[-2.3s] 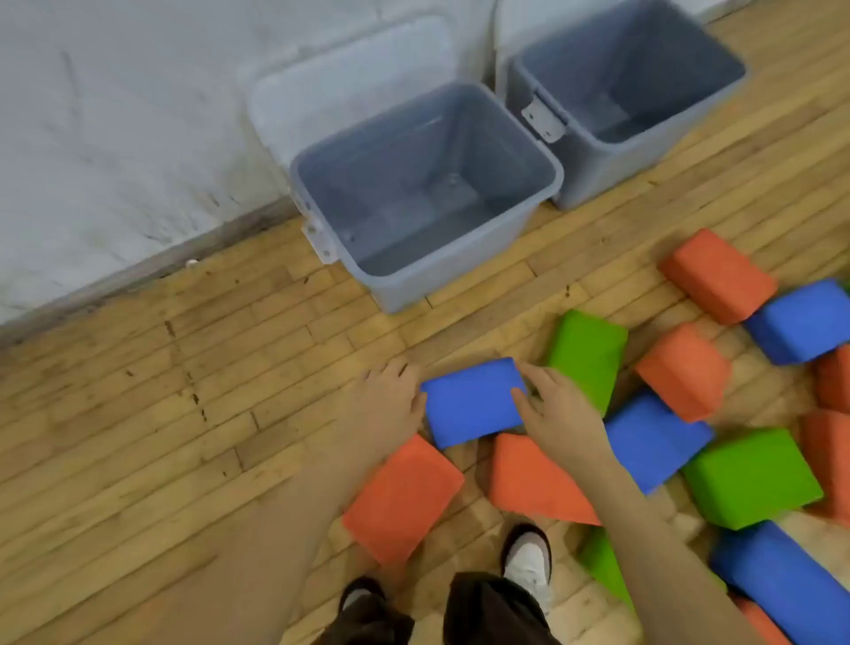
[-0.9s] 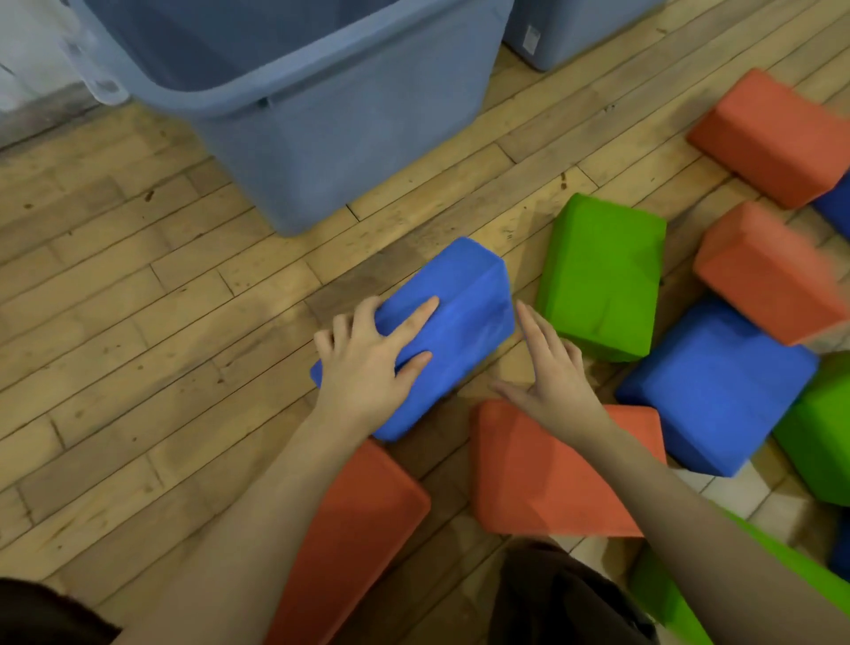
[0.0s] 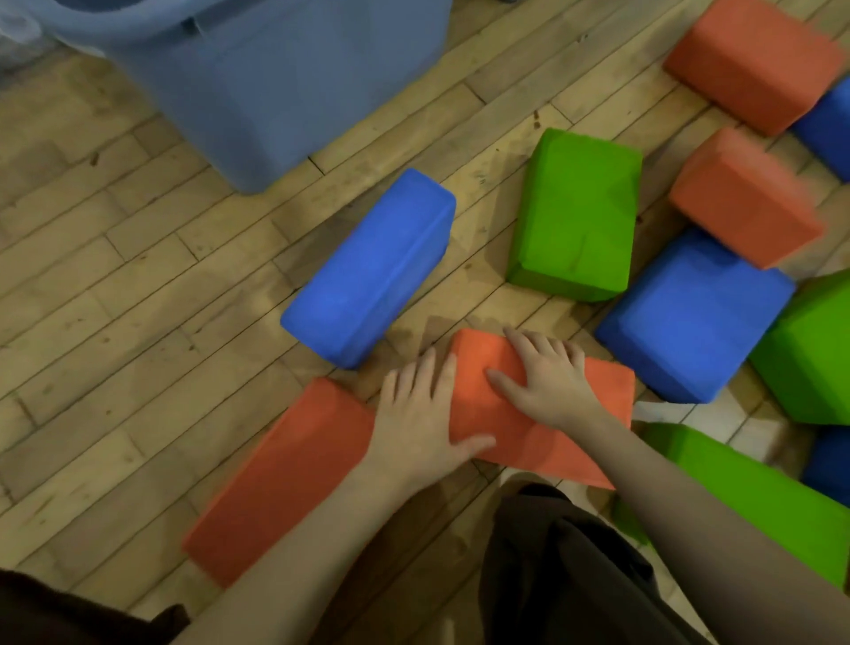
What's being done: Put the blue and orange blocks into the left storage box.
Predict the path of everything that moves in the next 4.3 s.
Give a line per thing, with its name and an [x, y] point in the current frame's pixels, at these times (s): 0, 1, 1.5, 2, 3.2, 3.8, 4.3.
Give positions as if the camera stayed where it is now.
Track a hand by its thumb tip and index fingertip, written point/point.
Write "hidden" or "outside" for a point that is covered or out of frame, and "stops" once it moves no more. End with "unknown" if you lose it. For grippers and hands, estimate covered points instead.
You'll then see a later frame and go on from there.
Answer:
blue foam block: [372, 269] [383, 248] [342, 99] hidden outside outside outside
orange foam block: [538, 406] [514, 325] [507, 175] hidden outside outside outside
left hand: [488, 431]/[443, 352] [401, 305]/[392, 237] [371, 174]/[339, 101] unknown
right hand: [488, 365]/[506, 322] [488, 293]/[506, 232] [461, 113]/[490, 32] unknown

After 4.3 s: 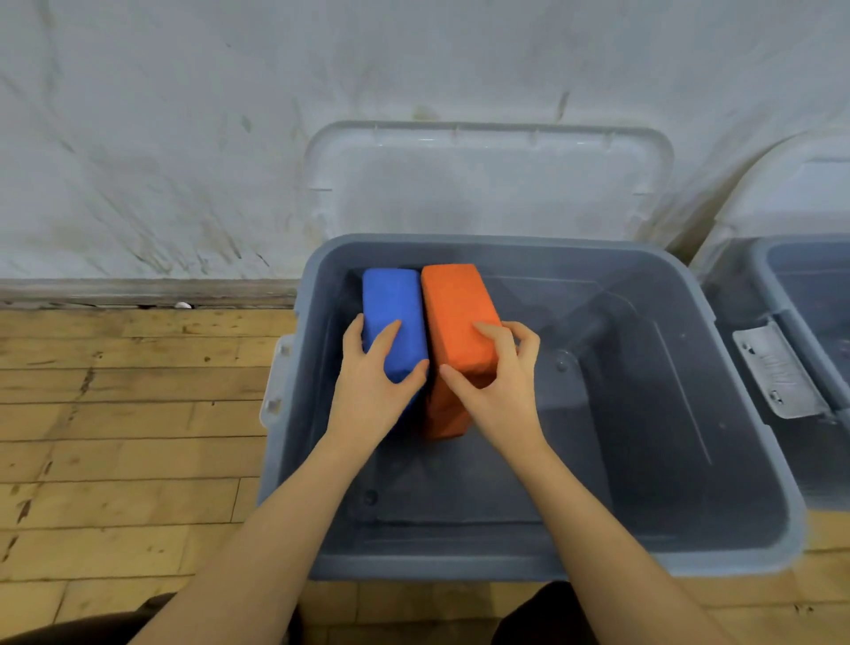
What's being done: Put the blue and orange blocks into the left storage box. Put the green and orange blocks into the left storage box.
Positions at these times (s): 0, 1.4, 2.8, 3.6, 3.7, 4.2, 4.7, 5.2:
blue foam block: [394, 323] [367, 351] stops
orange foam block: [458, 339] [425, 346] stops
left hand: [423, 359]/[395, 314] outside outside outside outside outside outside outside
right hand: [446, 370]/[474, 326] outside outside outside outside outside outside outside

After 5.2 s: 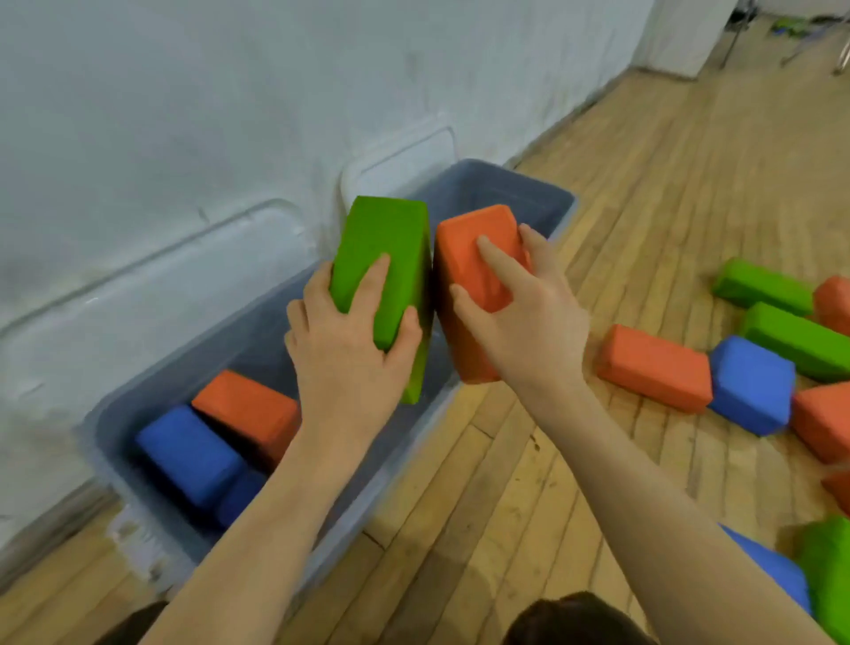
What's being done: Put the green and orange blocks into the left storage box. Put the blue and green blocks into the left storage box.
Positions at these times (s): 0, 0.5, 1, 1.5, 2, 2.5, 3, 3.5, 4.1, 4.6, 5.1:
green foam block: [385, 279] [298, 365] [354, 370] [323, 356] stops
orange foam block: [478, 286] [355, 339] [361, 309] [355, 323] stops
blue foam block: [773, 569] [773, 569] [773, 569] [773, 569] [756, 608] [724, 553] [730, 519] outside outside outside outside
left hand: [408, 304]/[381, 258] [308, 350]/[276, 329] [335, 340]/[323, 331] [562, 398]/[557, 386] [702, 547]/[703, 520] [706, 539]/[686, 489] [706, 513]/[681, 467] outside/[835, 558] outside outside outside/[834, 632]
right hand: [456, 285]/[482, 234] [330, 327]/[332, 294] [377, 315]/[374, 305] [607, 402]/[603, 394] [738, 581]/[777, 578] [720, 571]/[789, 574] [739, 554]/[794, 546] outside outside outside outside

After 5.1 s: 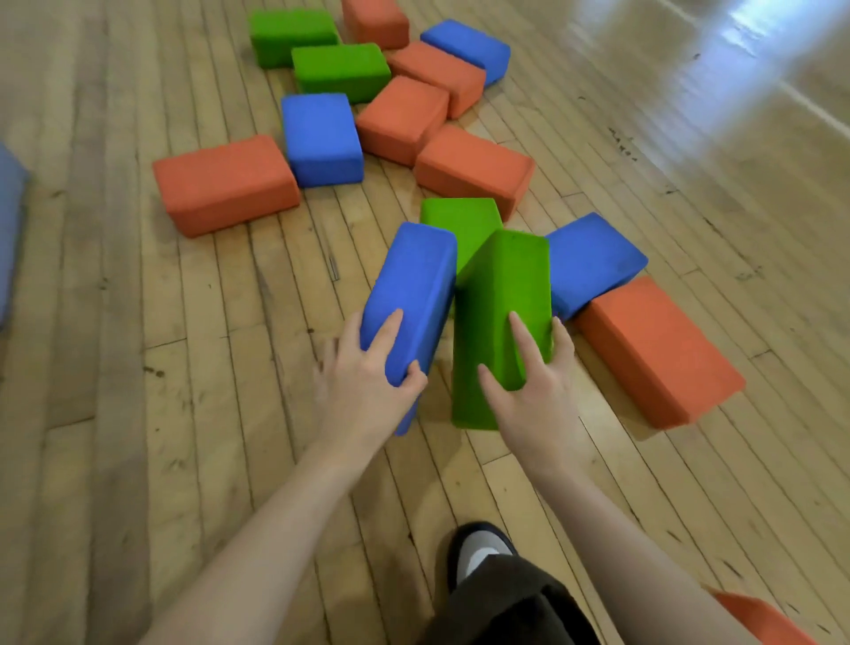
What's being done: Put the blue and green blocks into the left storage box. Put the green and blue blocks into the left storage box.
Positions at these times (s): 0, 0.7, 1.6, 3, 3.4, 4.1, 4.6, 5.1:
blue foam block: [409, 306] hidden outside stops
green foam block: [502, 326] outside outside stops
green foam block: [460, 221] [460, 221] [460, 221] [445, 240] [455, 233] [494, 209] [463, 207] [407, 242]
blue foam block: [591, 262] [591, 262] [591, 262] [591, 262] [591, 262] [557, 249] [534, 221] [489, 208]

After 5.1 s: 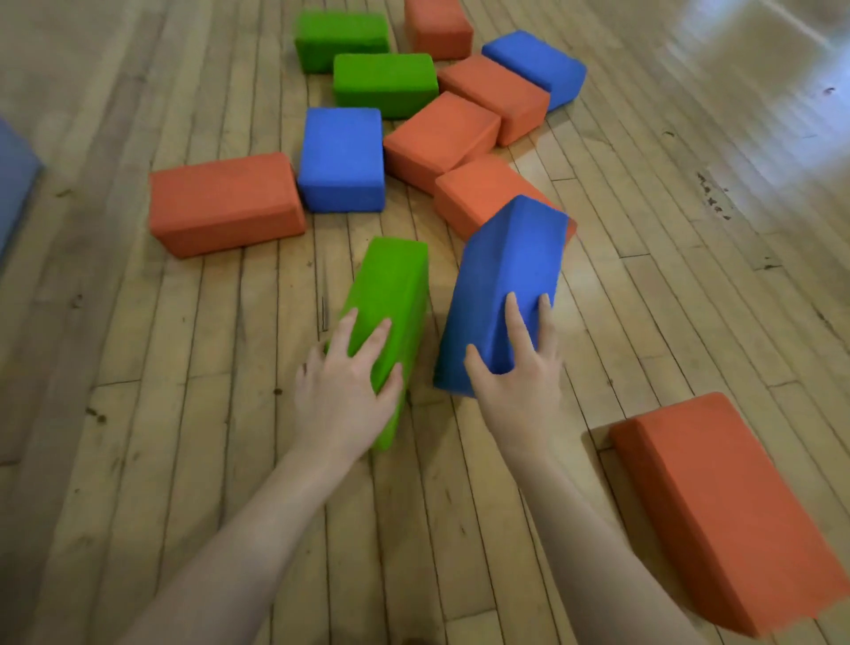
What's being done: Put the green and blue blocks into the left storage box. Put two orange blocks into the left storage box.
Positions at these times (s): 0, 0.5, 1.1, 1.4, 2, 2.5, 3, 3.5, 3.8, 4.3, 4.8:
blue foam block: [505, 293] outside hidden hidden hidden hidden hidden hidden hidden hidden hidden
orange foam block: [728, 508] [728, 508] [728, 508] [728, 508] [728, 508] [728, 508] [729, 502] [664, 428] [565, 299] [431, 89] [409, 217]
orange foam block: [485, 194] [485, 194] [485, 194] [485, 194] [485, 194] [485, 194] [485, 194] [485, 194] [485, 194] [485, 194] [504, 203]
left hand: [399, 360]/[385, 314] outside unknown
right hand: [469, 346]/[507, 292] outside unknown

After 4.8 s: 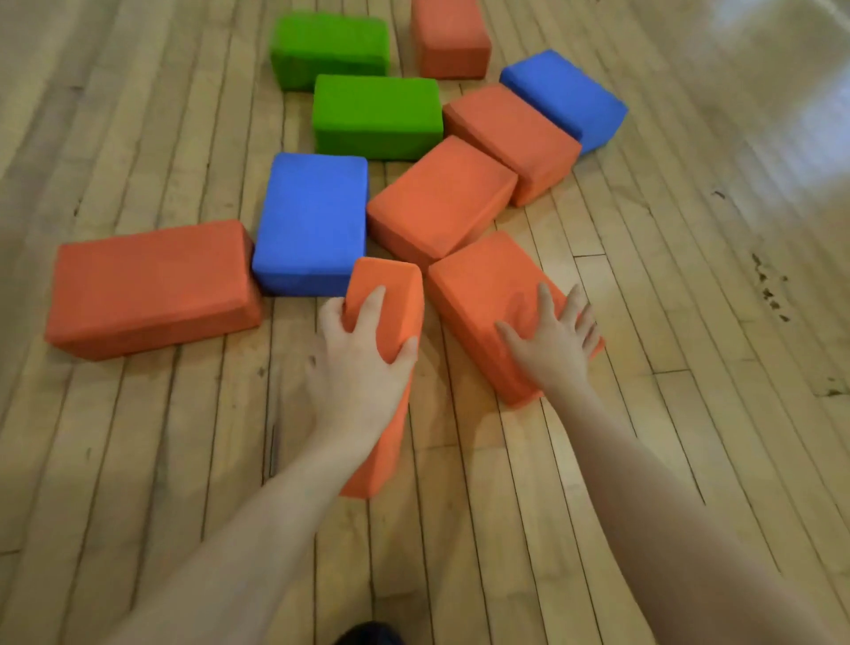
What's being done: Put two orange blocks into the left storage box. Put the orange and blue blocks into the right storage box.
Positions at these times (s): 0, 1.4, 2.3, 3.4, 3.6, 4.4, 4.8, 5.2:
orange foam block: [511, 313] [12, 307] hidden hidden hidden outside outside hidden
orange foam block: [154, 289] [154, 289] [154, 289] [154, 289] [154, 289] [154, 289] [154, 289] [170, 282]
left hand: [411, 334]/[374, 284] outside unknown
right hand: [497, 322]/[546, 281] outside unknown

